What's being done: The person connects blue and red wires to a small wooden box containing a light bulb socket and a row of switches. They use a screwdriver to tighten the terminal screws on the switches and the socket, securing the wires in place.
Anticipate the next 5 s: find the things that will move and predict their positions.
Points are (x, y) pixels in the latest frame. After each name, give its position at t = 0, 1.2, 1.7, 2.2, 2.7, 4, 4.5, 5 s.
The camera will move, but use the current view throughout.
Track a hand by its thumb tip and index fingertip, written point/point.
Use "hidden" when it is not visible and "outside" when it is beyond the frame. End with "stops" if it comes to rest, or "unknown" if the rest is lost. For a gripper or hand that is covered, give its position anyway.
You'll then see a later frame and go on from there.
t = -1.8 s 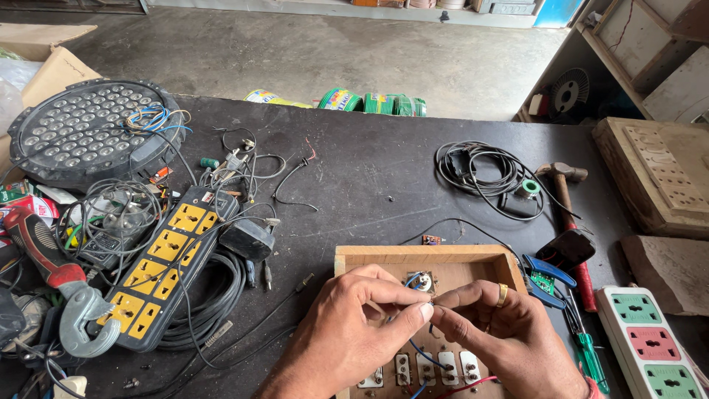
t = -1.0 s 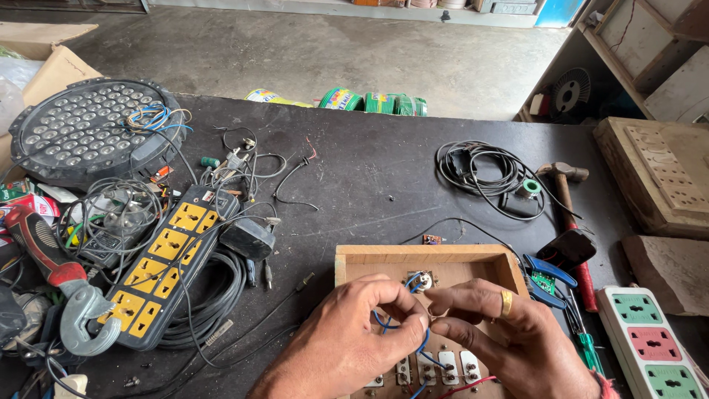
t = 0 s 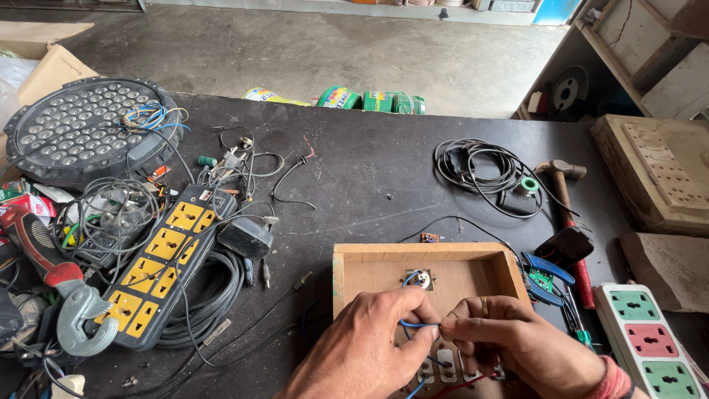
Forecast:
blue wire: (414, 325) (398, 306) (395, 311) (404, 302) (396, 306) (405, 311) (397, 305) (407, 309)
left hand: (431, 333)/(427, 324) (421, 313)/(421, 304) (423, 320)/(421, 307) (422, 305)/(418, 299) (420, 316)/(418, 315) (428, 314)/(428, 302) (416, 314)/(413, 311) (422, 317)/(422, 304)
right hand: (452, 326)/(454, 340) (452, 302)/(433, 308) (451, 320)/(446, 303) (451, 302)/(439, 317) (441, 324)/(438, 292) (449, 311)/(447, 307) (449, 321)/(445, 276) (443, 319)/(438, 322)

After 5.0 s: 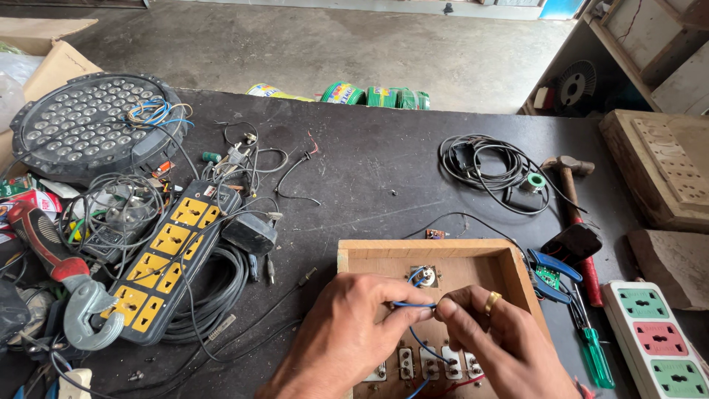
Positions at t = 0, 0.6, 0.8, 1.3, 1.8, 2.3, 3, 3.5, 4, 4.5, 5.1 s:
blue wire: (411, 305) (408, 301) (410, 306) (414, 322) (415, 326) (406, 304) (388, 323) (385, 325) (408, 340) (413, 332) (383, 333)
left hand: (426, 313)/(426, 300) (428, 310)/(426, 297) (429, 317)/(426, 305) (432, 334)/(429, 320) (426, 341)/(419, 331) (409, 331)/(409, 332) (376, 356)/(366, 340) (351, 381)/(357, 353) (392, 349)/(389, 339) (404, 333)/(399, 322) (372, 361)/(375, 337)
right hand: (447, 315)/(442, 319) (459, 320)/(448, 280) (452, 317)/(447, 305) (449, 310)/(446, 335) (446, 312)/(435, 319) (430, 336)/(416, 319) (417, 358)/(406, 328) (405, 365)/(392, 330) (440, 327)/(432, 298) (428, 354)/(421, 339) (410, 373)/(395, 359)

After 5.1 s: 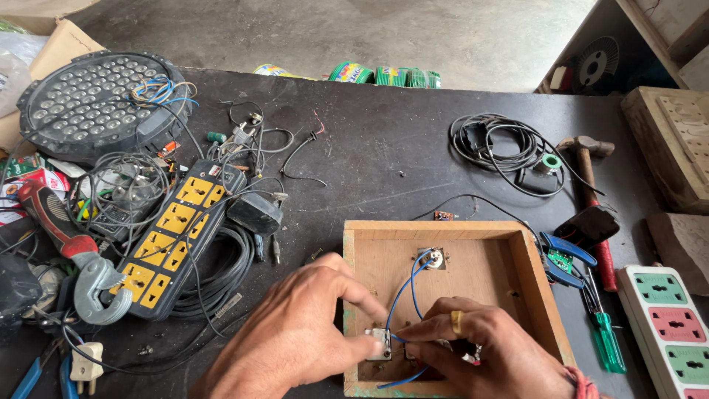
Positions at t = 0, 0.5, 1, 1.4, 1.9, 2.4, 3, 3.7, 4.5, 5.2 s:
left hand: (380, 345)/(382, 320) (357, 365)/(357, 356) (361, 361)/(360, 352) (363, 359)/(362, 350) (364, 357)/(361, 346) (365, 360)/(360, 350) (362, 361)/(359, 339) (363, 361)/(359, 337) (358, 369)/(362, 346) (359, 363)/(355, 358)
right hand: (418, 357)/(403, 343) (421, 372)/(399, 357) (419, 379)/(402, 361) (411, 377)/(399, 364) (413, 373)/(398, 359) (415, 368)/(405, 359) (407, 380)/(404, 366) (402, 376)/(399, 367) (402, 376)/(393, 364) (401, 373)/(391, 362)

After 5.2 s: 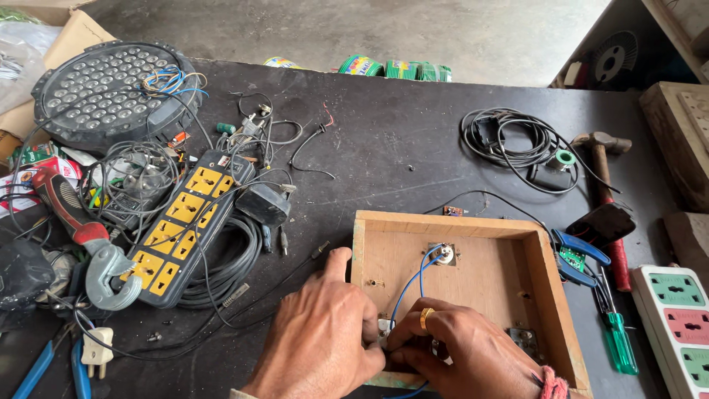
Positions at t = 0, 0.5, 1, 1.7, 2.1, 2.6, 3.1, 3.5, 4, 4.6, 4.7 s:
wooden switch box: (458, 296) (459, 295) (458, 295) (457, 294) (449, 302) (448, 284) (450, 285) (444, 285) stops
blue wire: (397, 305) (398, 302) (396, 302) (400, 301) (385, 294) stops
red-handled screwdriver: hidden hidden hidden hidden hidden hidden (562, 223) (403, 303) (395, 311) (401, 306) (400, 306)
left hand: (363, 352)/(359, 347) (364, 348)/(365, 340) (354, 361)/(349, 344) (379, 360)/(360, 353) (357, 343)/(354, 345) (348, 319)/(352, 319) (360, 302)/(338, 278) (347, 308)/(331, 282) (348, 307)/(333, 287) (351, 310)/(331, 281) (351, 309)/(331, 280)
right hand: (405, 364)/(395, 353) (405, 358)/(396, 349) (399, 355)/(390, 344) (408, 362)/(399, 341) (590, 289)/(588, 275) (558, 318)/(544, 272) (594, 230)/(592, 182) (407, 322)/(407, 263) (396, 328)/(397, 278) (396, 324)/(405, 270) (395, 322)/(406, 268)

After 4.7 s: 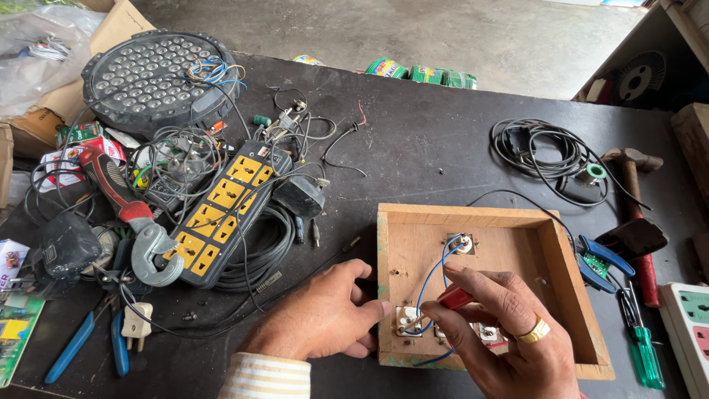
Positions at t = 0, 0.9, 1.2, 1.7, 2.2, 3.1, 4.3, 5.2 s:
wooden switch box: (482, 286) (483, 287) (483, 286) (481, 287) (482, 286) (483, 285) (481, 290) (498, 246)
red-handled screwdriver: (446, 301) (447, 304) (444, 306) (425, 317) (425, 313) (426, 315) (430, 298) hidden
left hand: (389, 302)/(366, 274) (389, 301)/(364, 273) (389, 300)/(364, 273) (385, 303)/(367, 275) (388, 300)/(369, 274) (385, 301)/(370, 276) (388, 299)/(379, 257) (419, 246)/(400, 232)
right hand: (438, 318)/(456, 265) (438, 315)/(453, 266) (428, 320)/(447, 269) (442, 329)/(427, 287) (442, 326)/(427, 276) (430, 323)/(415, 281) (421, 316)/(424, 267) (443, 269)/(433, 220)

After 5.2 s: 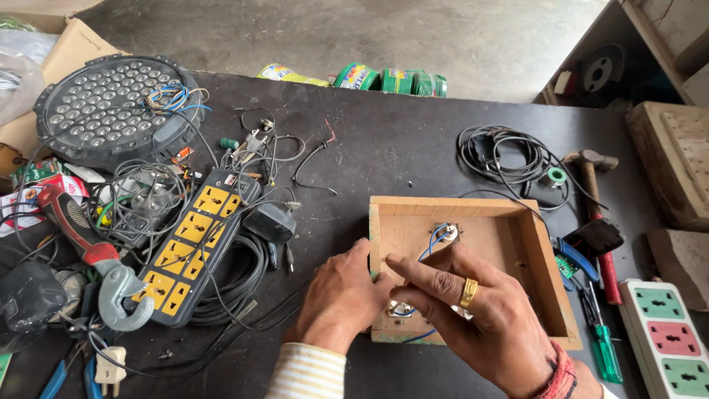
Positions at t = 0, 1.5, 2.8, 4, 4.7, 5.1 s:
red-handled screwdriver: hidden (397, 295) (590, 297) (588, 282) stops
left hand: (389, 274)/(370, 259) (393, 278)/(371, 261) (425, 301)/(422, 295) (431, 302)/(433, 290) (448, 302)/(433, 300) (440, 308)/(434, 293)
right hand: (410, 304)/(397, 256) (434, 316)/(387, 268) (581, 272)/(582, 252) (461, 302)/(443, 284) (461, 321)/(453, 303) (456, 315)/(449, 302)

